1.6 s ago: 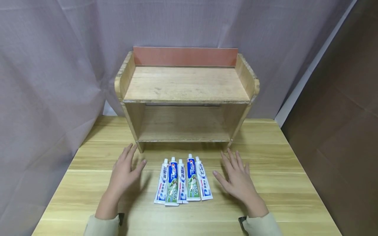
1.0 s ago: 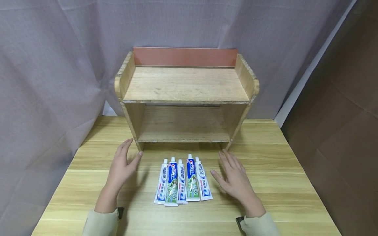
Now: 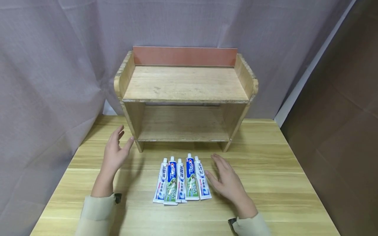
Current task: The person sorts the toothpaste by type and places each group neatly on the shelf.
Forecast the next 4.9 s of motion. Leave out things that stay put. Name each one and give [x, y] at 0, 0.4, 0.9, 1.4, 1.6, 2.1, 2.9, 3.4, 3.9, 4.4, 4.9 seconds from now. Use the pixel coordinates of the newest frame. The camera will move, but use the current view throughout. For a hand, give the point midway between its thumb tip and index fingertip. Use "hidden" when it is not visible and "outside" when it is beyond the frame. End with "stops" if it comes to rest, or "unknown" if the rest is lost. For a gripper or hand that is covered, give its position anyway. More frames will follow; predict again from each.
left hand: [135, 131] [136, 127] [141, 121] stops
right hand: [215, 163] [211, 168] [208, 172] [207, 175] stops

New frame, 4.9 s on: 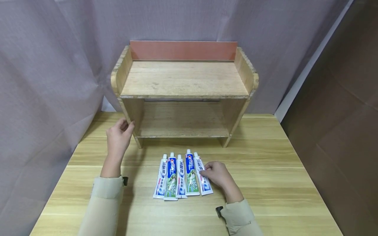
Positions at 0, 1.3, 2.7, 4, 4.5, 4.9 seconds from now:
white toothpaste tube with blue lettering: [203, 175] [204, 172] [205, 168] [208, 159] [208, 156] [208, 154]
right hand: [208, 171] [209, 168] [211, 163] [214, 155] [214, 152] [215, 150]

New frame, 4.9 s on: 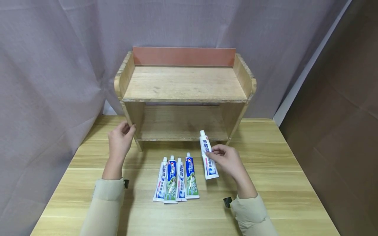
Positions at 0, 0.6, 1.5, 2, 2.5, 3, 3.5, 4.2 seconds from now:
white toothpaste tube with blue lettering: [208, 156] [209, 154] [209, 150] [210, 147] [211, 142] [210, 139] [211, 135] [213, 128]
right hand: [214, 153] [215, 150] [215, 147] [217, 144] [217, 139] [217, 137] [218, 133] [220, 126]

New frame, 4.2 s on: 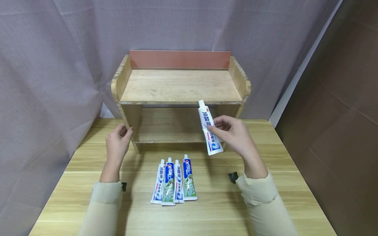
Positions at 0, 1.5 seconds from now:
white toothpaste tube with blue lettering: [209, 129] [206, 97]
right hand: [216, 127] [214, 94]

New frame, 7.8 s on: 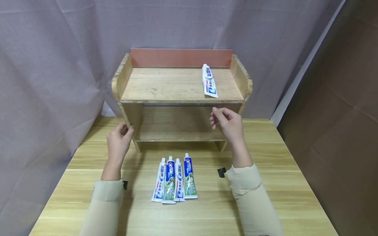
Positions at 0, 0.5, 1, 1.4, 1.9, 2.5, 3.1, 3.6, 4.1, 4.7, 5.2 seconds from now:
right hand: [219, 112] [217, 121] [210, 131] [206, 140] [204, 145] [202, 150] [201, 153] [197, 160] [195, 165] [195, 168] [194, 171]

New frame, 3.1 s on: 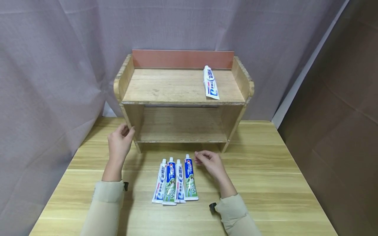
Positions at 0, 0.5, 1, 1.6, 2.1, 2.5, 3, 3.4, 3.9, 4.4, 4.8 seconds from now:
right hand: [202, 154] [198, 162] [195, 166] [195, 169] [195, 173] [195, 174] [198, 174] [197, 173] stops

